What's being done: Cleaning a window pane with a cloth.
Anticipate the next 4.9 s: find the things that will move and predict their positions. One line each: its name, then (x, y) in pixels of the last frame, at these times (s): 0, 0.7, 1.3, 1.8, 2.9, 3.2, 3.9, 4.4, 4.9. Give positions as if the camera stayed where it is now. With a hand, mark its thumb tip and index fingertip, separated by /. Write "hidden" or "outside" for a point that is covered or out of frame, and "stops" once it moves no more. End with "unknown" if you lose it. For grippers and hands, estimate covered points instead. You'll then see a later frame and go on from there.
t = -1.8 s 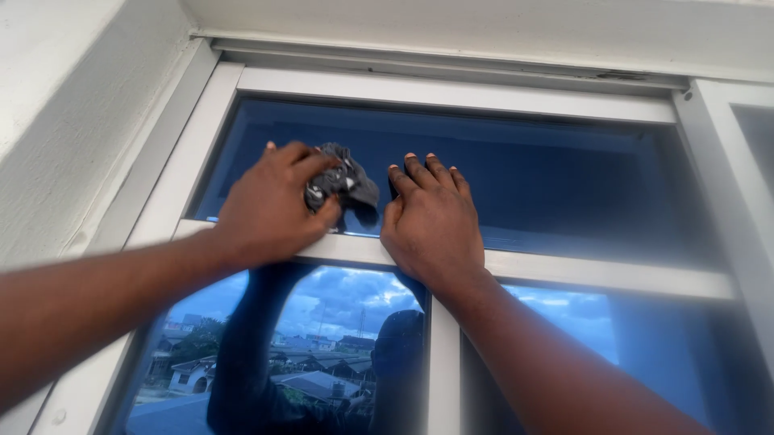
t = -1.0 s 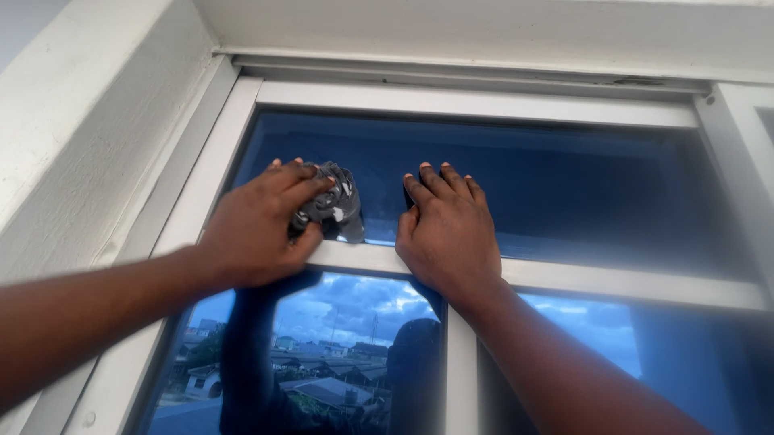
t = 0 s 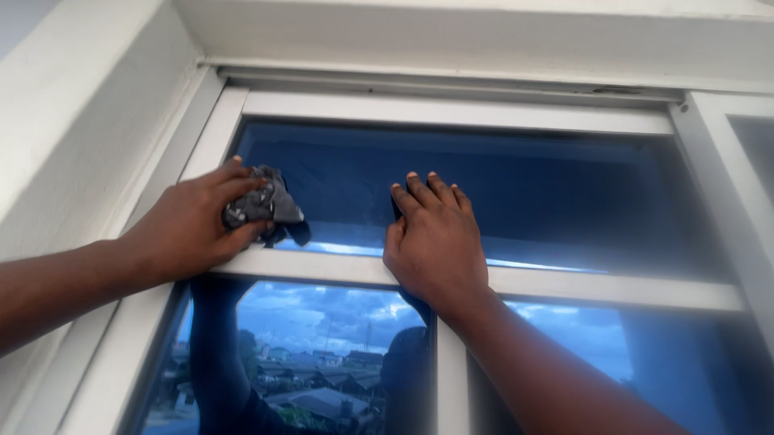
dark gray and white patterned cloth: (265, 203) (283, 135) (281, 129) (302, 160) (280, 190) (264, 172) (275, 174) (278, 168) (279, 192)
left hand: (256, 229)/(256, 185) (279, 154)/(265, 123) (289, 152)/(267, 130) (296, 181)/(283, 147) (271, 219)/(260, 171) (258, 199)/(244, 156) (267, 202)/(250, 154) (268, 190)/(259, 146) (269, 216)/(266, 166)

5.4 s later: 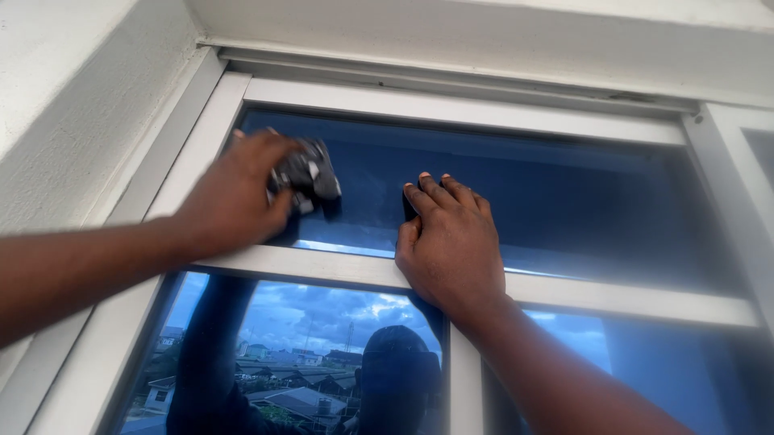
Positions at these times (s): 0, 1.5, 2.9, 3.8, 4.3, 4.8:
dark gray and white patterned cloth: (305, 174) (355, 144) (264, 163) (298, 170) (298, 198) (264, 201)
left hand: (284, 199)/(296, 149) (341, 163)/(333, 140) (249, 182)/(234, 149) (283, 192)/(274, 142) (280, 250)/(292, 169) (238, 250)/(249, 152)
right hand: (413, 222)/(415, 186) (419, 222)/(418, 189) (416, 226)/(418, 185) (417, 226)/(418, 188) (378, 224)/(392, 178) (232, 252)/(301, 188)

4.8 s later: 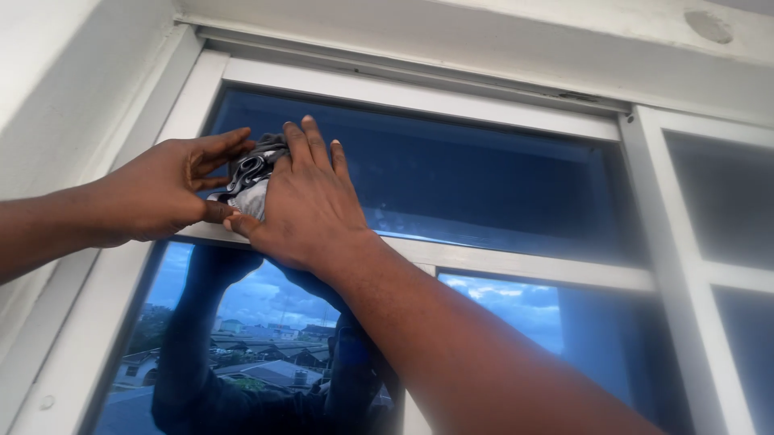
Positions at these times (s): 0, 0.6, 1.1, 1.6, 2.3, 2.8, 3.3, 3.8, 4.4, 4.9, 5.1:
dark gray and white patterned cloth: (254, 179) (341, 160) (293, 187) (281, 195) (279, 198) (395, 147) (311, 199) (315, 173) (302, 151) (248, 177) (277, 121)
left hand: (232, 221)/(238, 134) (229, 192)/(225, 144) (228, 195)/(224, 147) (228, 200)/(224, 144) (204, 203)/(206, 135) (209, 208)/(211, 142) (212, 201)/(214, 141) (210, 204)/(212, 142) (209, 201)/(211, 136) (209, 205)/(192, 126) (207, 207)/(184, 122)
right hand: (229, 222)/(287, 168) (351, 201)/(345, 173) (309, 197)/(320, 157) (272, 201)/(281, 165) (276, 207)/(270, 183) (364, 160)/(368, 137) (336, 204)/(328, 174) (330, 179)/(316, 157) (320, 172)/(326, 144) (282, 176)/(254, 159) (291, 139)/(284, 113)

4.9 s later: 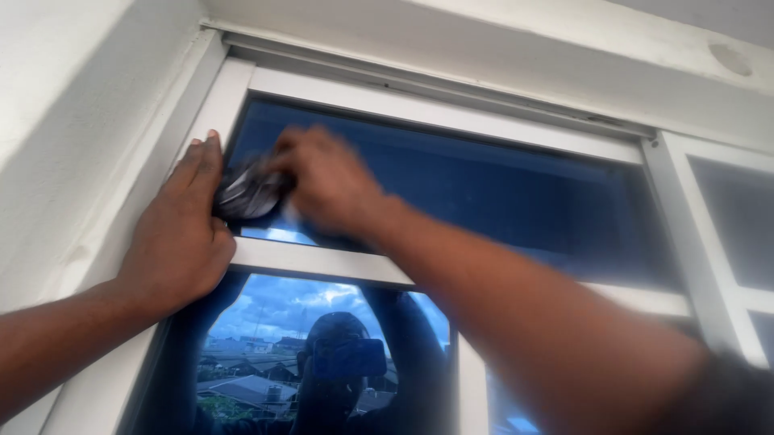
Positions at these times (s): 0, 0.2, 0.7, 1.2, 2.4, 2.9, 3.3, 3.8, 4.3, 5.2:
dark gray and white patterned cloth: (261, 191) (295, 129) (252, 147) (319, 128) (345, 123) (300, 160) (265, 179) (251, 198) (230, 189) (285, 157)
left hand: (216, 222)/(204, 132) (214, 223)/(193, 128) (216, 219)/(193, 131) (218, 231)/(208, 146) (199, 219)/(199, 137) (206, 220)/(208, 143) (207, 210)/(212, 141) (194, 202)/(204, 148) (182, 138)/(199, 140) (189, 153)/(210, 156)
right hand: (299, 190)/(268, 170) (309, 150)/(302, 121) (269, 175)/(259, 155) (314, 164)/(317, 97) (337, 162)/(334, 128) (309, 194)/(311, 151) (283, 182)/(308, 172) (272, 213)/(252, 192) (261, 197)/(240, 167) (302, 177)/(298, 134)

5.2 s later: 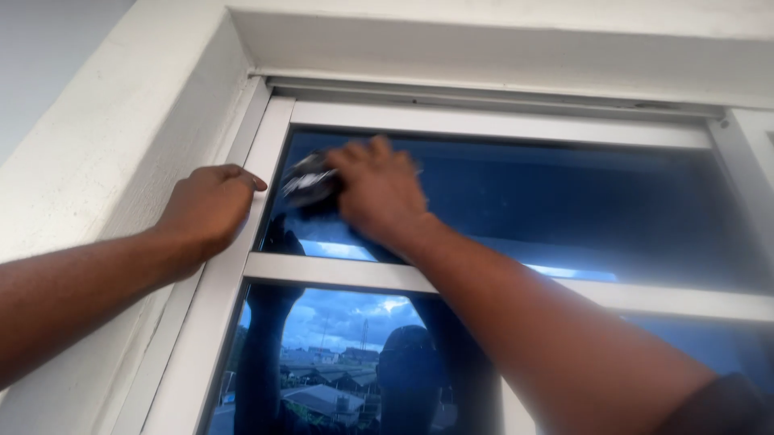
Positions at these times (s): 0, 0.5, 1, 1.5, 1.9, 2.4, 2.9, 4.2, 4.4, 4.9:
dark gray and white patterned cloth: (322, 182) (407, 134) (366, 195) (408, 236) (433, 235) (506, 172) (544, 163) (523, 172) (456, 223) (503, 157)
left hand: (244, 188)/(261, 187) (280, 189)/(283, 174) (291, 226)/(286, 178) (288, 236)/(291, 189) (291, 237)/(296, 192) (288, 241)/(300, 195) (292, 241)/(296, 185) (343, 189)/(336, 150) (338, 182)/(331, 144) (338, 184)/(331, 146)
right hand: (337, 198)/(332, 160) (388, 162)/(392, 135) (385, 212)/(386, 184) (432, 243)/(417, 219) (454, 252)/(437, 223) (508, 217)/(493, 179) (542, 185)/(563, 170) (525, 210)/(538, 182) (489, 238)/(472, 201) (518, 178)/(522, 148)

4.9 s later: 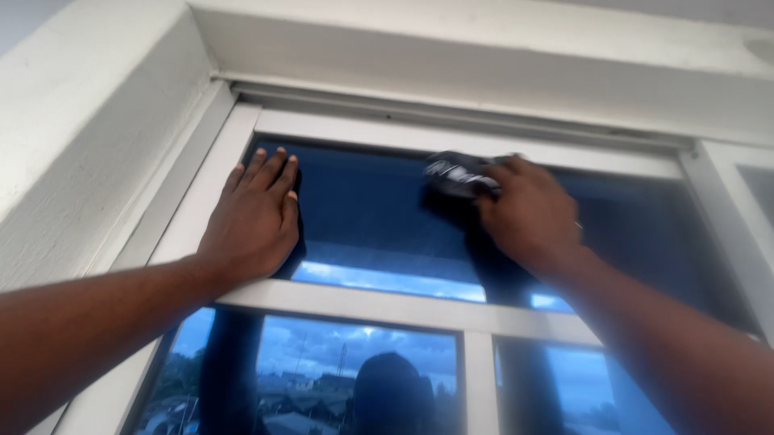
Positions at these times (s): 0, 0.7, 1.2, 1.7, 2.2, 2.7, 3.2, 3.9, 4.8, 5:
dark gray and white patterned cloth: (467, 178) (363, 264) (407, 176) (456, 156) (407, 197) (363, 280) (394, 227) (352, 254) (359, 255) (465, 166)
right hand: (482, 200)/(487, 169) (384, 274)/(366, 240) (418, 201)/(421, 175) (438, 194)/(453, 168) (414, 228)/(423, 196) (396, 270)/(383, 237) (412, 261)/(393, 222) (345, 291)/(353, 239) (392, 264)/(385, 236) (443, 199)/(469, 180)

